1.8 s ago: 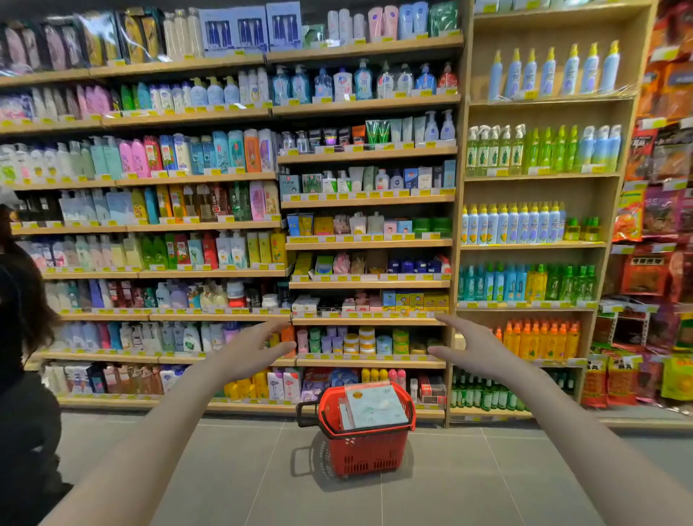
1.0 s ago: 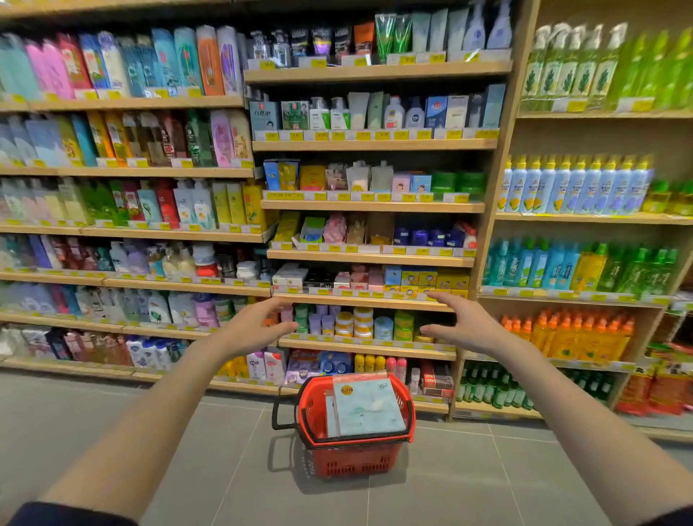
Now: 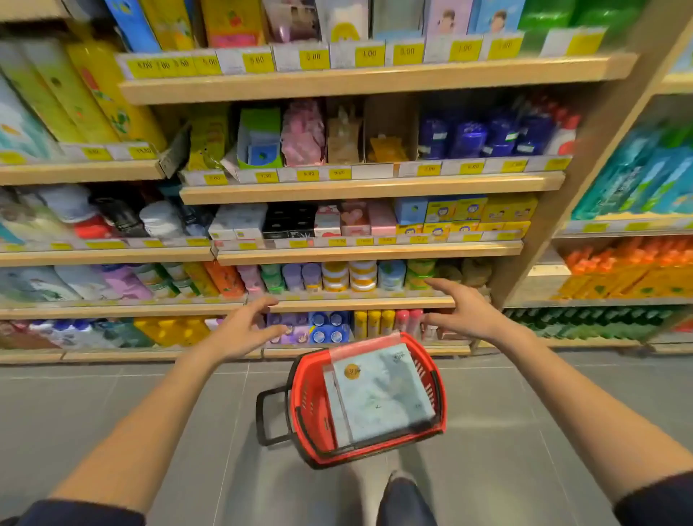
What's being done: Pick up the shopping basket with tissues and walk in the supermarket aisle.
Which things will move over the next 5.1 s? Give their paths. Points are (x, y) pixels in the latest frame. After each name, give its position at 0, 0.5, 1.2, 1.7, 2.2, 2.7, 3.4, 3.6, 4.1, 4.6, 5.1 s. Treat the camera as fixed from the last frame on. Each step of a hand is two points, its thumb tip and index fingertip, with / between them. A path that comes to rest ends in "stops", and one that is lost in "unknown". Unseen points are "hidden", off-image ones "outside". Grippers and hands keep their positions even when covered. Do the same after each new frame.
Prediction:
red shopping basket: (366, 399) (366, 399) (368, 415) (367, 409) (359, 391) (320, 350) (168, 339) (138, 324) (33, 296) outside outside
light blue tissue pack: (382, 392) (382, 392) (380, 387) (378, 383) (367, 359) (330, 309) (141, 287) (97, 275) outside outside outside
light blue tissue pack: (335, 408) (335, 408) (336, 397) (335, 393) (317, 375) (258, 353) (57, 403) (16, 396) outside outside outside
left hand: (287, 330)/(278, 302) (306, 361)/(301, 342) (315, 422)/(297, 394) (314, 413)/(300, 381) (293, 390)/(271, 366) (213, 362)/(169, 347) outside outside outside outside outside
right hand: (420, 318)/(424, 279) (409, 340)/(409, 313) (409, 382)/(419, 361) (409, 379)/(417, 348) (401, 348)/(410, 321) (372, 280)/(375, 249) (194, 237)/(202, 201) (150, 219)/(158, 186) (45, 168)/(50, 150) outside outside

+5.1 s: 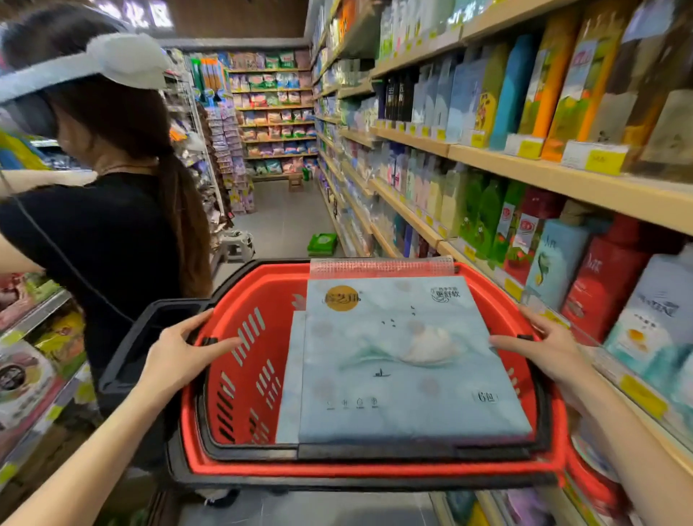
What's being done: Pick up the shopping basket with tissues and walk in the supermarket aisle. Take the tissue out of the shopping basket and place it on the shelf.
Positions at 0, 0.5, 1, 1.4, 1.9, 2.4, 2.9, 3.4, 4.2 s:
red shopping basket: (370, 377) (353, 284) (319, 238) (305, 215) (291, 199) (266, 188) (265, 184) (266, 183) (290, 193)
light blue tissue pack: (403, 352) (375, 263) (337, 217) (320, 198) (304, 186) (276, 179) (274, 178) (274, 179) (294, 192)
light blue tissue pack: (291, 377) (297, 290) (282, 241) (275, 218) (267, 204) (245, 189) (248, 185) (252, 181) (285, 185)
left hand: (245, 341)/(218, 309) (268, 263)/(240, 249) (264, 214)/(241, 214) (257, 195)/(240, 192) (253, 183)/(239, 182) (236, 169)/(225, 170) (239, 170)/(232, 171) (246, 170)/(244, 169) (286, 180)/(291, 181)
right hand: (485, 339)/(509, 302) (425, 247)/(437, 230) (374, 202)/(388, 195) (353, 189)/(361, 182) (330, 178)/(337, 174) (300, 175)/(308, 172) (290, 171)/(300, 173) (292, 174)/(299, 173) (296, 183)/(309, 190)

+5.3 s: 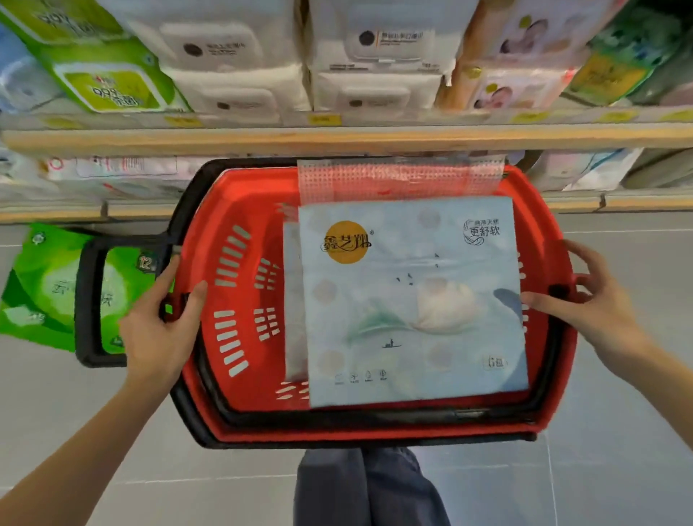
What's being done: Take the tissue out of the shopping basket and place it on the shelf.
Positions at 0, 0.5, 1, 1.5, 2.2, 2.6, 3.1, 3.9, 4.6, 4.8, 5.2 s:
red shopping basket: (374, 302) (372, 272) (372, 281) (372, 281) (372, 281) (372, 281) (372, 281) hidden hidden hidden hidden
light blue tissue pack: (413, 298) (405, 271) (406, 277) (404, 276) (410, 258) (461, 100) hidden hidden hidden hidden hidden
light blue tissue pack: (295, 302) (324, 260) (395, 326) (395, 326) (395, 326) (395, 326) (395, 326) hidden hidden hidden hidden
left hand: (204, 283)/(177, 257) (238, 252)/(217, 229) (269, 269)/(233, 227) (370, 314)/(342, 244) (386, 303)/(344, 215) (393, 223)/outside unknown
right hand: (537, 309)/(554, 236) (484, 275)/(516, 228) (490, 303)/(511, 239) (441, 324)/(466, 250) (454, 303)/(490, 215) (594, 204)/outside unknown

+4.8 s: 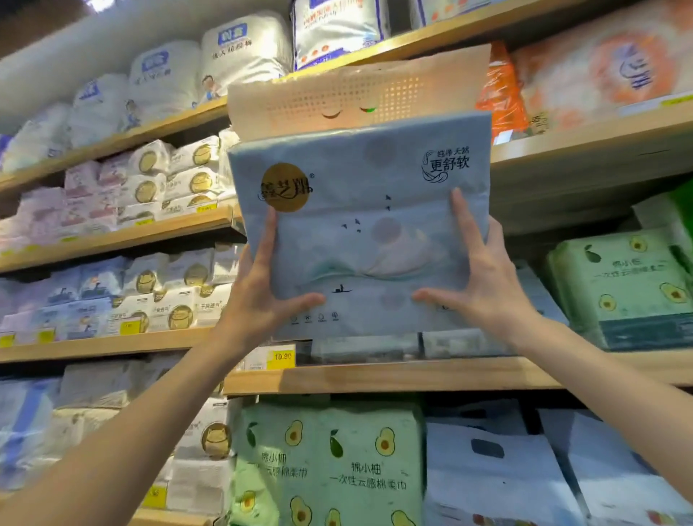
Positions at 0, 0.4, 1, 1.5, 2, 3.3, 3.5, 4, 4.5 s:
light blue tissue pack: (364, 228) (348, 259) (349, 293) (350, 299) (351, 298) (348, 301) (352, 297) (352, 297) hidden
left hand: (327, 293)/(271, 200) (321, 309)/(275, 238) (323, 328)/(290, 264) (326, 325)/(297, 267) (325, 326)/(301, 273) (318, 323)/(296, 278) (323, 322)/(307, 280) (391, 463)/(358, 378) outside
right hand: (413, 290)/(457, 185) (388, 307)/(417, 221) (383, 326)/(395, 247) (381, 324)/(396, 253) (381, 324)/(393, 257) (389, 326)/(406, 262) (408, 330)/(420, 261) (583, 501)/(557, 364) unknown

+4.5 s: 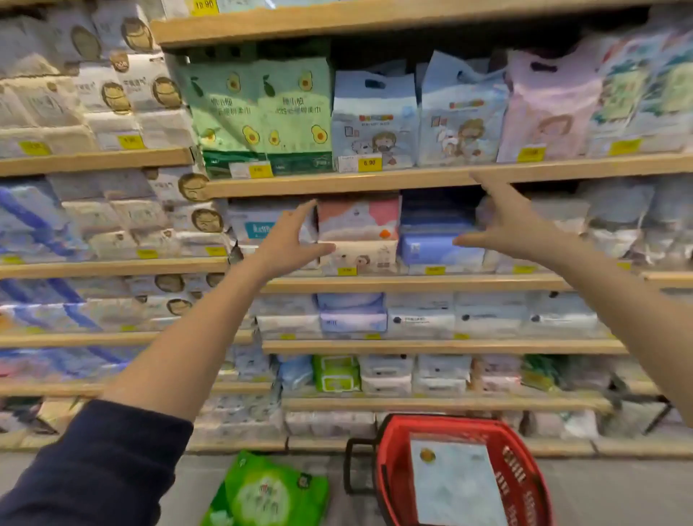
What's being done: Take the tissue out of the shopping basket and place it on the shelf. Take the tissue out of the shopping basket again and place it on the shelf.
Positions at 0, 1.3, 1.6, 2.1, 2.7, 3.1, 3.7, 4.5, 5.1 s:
light blue tissue pack: (457, 485) (457, 485) (457, 485) (457, 485) (454, 478) (453, 479) (460, 417) (485, 181) outside
left hand: (335, 243)/(315, 199) (454, 494)/(435, 435) (439, 475)/(429, 425) (431, 479)/(421, 448) (442, 497)/(423, 457) (443, 504)/(421, 454) (446, 442)/(424, 392) (440, 233)/(412, 135) (442, 4)/outside
right hand: (452, 240)/(470, 172) (575, 511)/(562, 444) (546, 504)/(538, 449) (500, 488)/(501, 452) (483, 506)/(483, 464) (481, 509)/(482, 461) (489, 447)/(496, 401) (520, 234)/(582, 139) (541, 6)/outside

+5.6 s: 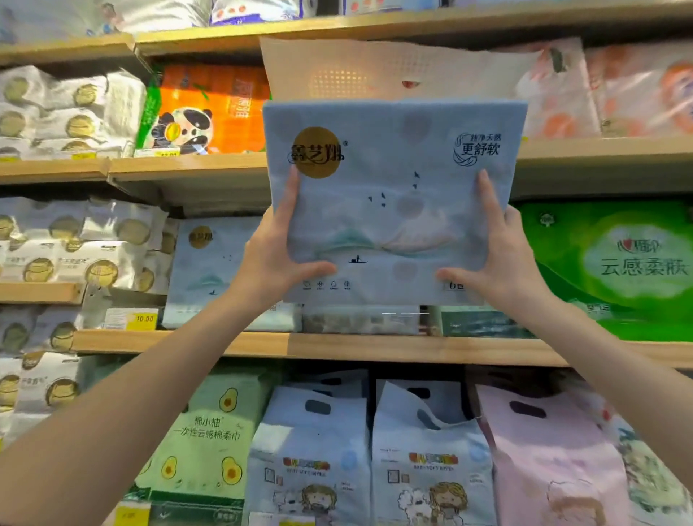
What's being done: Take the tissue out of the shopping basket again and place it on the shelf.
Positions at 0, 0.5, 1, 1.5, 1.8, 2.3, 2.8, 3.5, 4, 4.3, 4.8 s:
light blue tissue pack: (392, 203) (365, 241) (364, 267) (364, 274) stops
left hand: (340, 262)/(293, 159) (331, 284)/(292, 212) (331, 298)/(308, 233) (335, 299)/(313, 238) (335, 300)/(314, 242) (330, 296)/(315, 247) (314, 276)/(295, 261) (304, 276)/(280, 242) (306, 285)/(285, 239) stops
right hand: (436, 270)/(482, 166) (407, 288)/(433, 211) (399, 300)/(419, 233) (397, 302)/(415, 242) (398, 302)/(414, 244) (398, 302)/(416, 246) (399, 304)/(416, 252) (400, 305)/(415, 250) (399, 305)/(414, 249) (408, 308)/(416, 251) (406, 305)/(418, 254)

